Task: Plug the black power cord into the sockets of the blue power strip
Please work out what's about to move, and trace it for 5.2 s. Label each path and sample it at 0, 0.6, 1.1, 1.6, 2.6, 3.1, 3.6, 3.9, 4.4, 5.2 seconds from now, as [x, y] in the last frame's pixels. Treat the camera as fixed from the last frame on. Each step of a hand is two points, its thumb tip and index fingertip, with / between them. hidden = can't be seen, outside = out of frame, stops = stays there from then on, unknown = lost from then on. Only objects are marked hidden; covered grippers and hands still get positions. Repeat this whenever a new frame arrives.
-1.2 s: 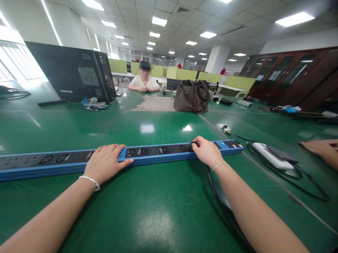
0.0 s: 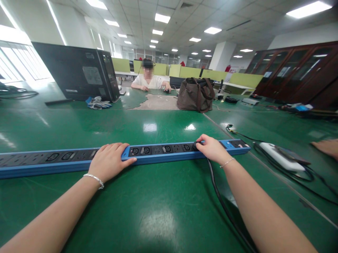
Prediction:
black power cord with plug: [198, 145] [216, 133] [210, 138] [187, 139] [179, 146] [177, 146] [179, 138] [178, 139] [178, 139] [185, 138]
right hand: [197, 145]/[196, 144] [218, 133]/[217, 129] [214, 140]/[208, 136] [192, 140]/[183, 139] [185, 142]/[177, 145] [181, 143]/[176, 148] [174, 141]/[178, 134] [175, 140]/[178, 143] [174, 140]/[178, 144] [184, 133]/[187, 142]

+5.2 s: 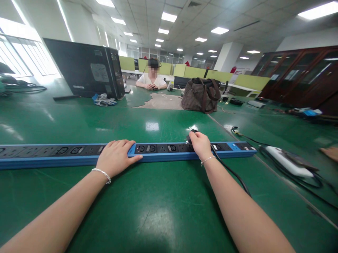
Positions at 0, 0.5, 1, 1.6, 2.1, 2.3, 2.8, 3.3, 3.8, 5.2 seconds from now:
black power cord with plug: [191, 138] [229, 133] [216, 142] [241, 138] [248, 139] [251, 140] [250, 139] [247, 138] [250, 142] [272, 129]
right hand: [190, 132]/[193, 142] [229, 127]/[231, 136] [212, 133]/[216, 141] [236, 135]/[237, 141] unknown

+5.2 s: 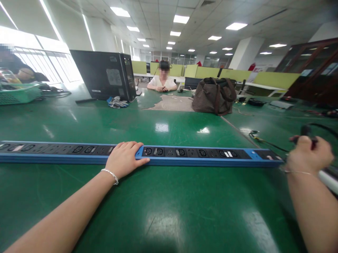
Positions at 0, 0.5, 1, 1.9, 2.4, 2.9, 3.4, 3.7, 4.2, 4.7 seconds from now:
black power cord with plug: [306, 136] [254, 137] [263, 148] [259, 151] [257, 151] [255, 152] [254, 154] [253, 154] [259, 154] [259, 153]
right hand: [301, 142]/[296, 137] [256, 138]/[253, 130] [261, 146]/[267, 147] [258, 149]/[257, 150] [257, 149]/[256, 151] [254, 151]/[254, 153] [254, 151]/[253, 152] [254, 151]/[253, 152] [254, 151]/[260, 153] [255, 152]/[261, 158]

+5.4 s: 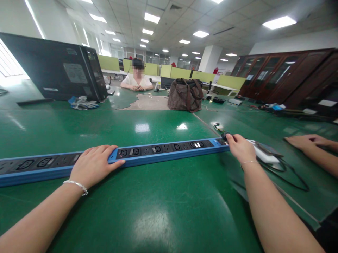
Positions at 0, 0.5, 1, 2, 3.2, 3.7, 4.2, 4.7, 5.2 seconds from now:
black power cord with plug: [226, 137] [213, 140] [212, 141] [211, 142] [212, 143] [212, 142] [220, 133] [194, 139] [189, 143]
right hand: [228, 136]/[228, 142] [215, 138]/[214, 138] [211, 139]/[211, 139] [209, 141]/[207, 140] [210, 142]/[214, 148] [211, 142]/[215, 148] [226, 134]/[220, 144] [197, 138]/[196, 133] [189, 142]/[189, 140]

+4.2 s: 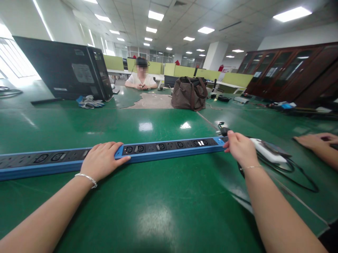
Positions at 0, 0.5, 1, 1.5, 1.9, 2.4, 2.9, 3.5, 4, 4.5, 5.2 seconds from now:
black power cord with plug: [224, 131] [197, 137] [192, 141] [192, 142] stops
right hand: [230, 132]/[224, 142] [201, 136]/[200, 131] [193, 140]/[192, 138] [194, 139]/[193, 139] [194, 139]/[193, 139] [194, 139]/[193, 140] [193, 139]/[192, 139] [190, 143]/[190, 141] stops

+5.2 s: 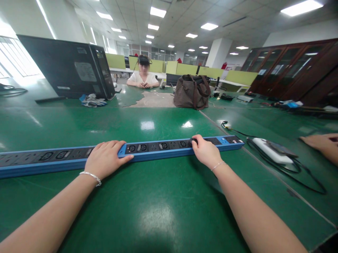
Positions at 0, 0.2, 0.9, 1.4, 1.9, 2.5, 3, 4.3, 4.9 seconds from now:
black power cord with plug: [193, 142] [193, 142] [224, 131] [220, 138] [219, 138] [218, 138] stops
right hand: [193, 141]/[193, 139] [194, 141]/[193, 139] [227, 130]/[224, 128] [222, 138]/[219, 135] [221, 138]/[218, 136] [221, 138]/[218, 135] [219, 138]/[217, 136] stops

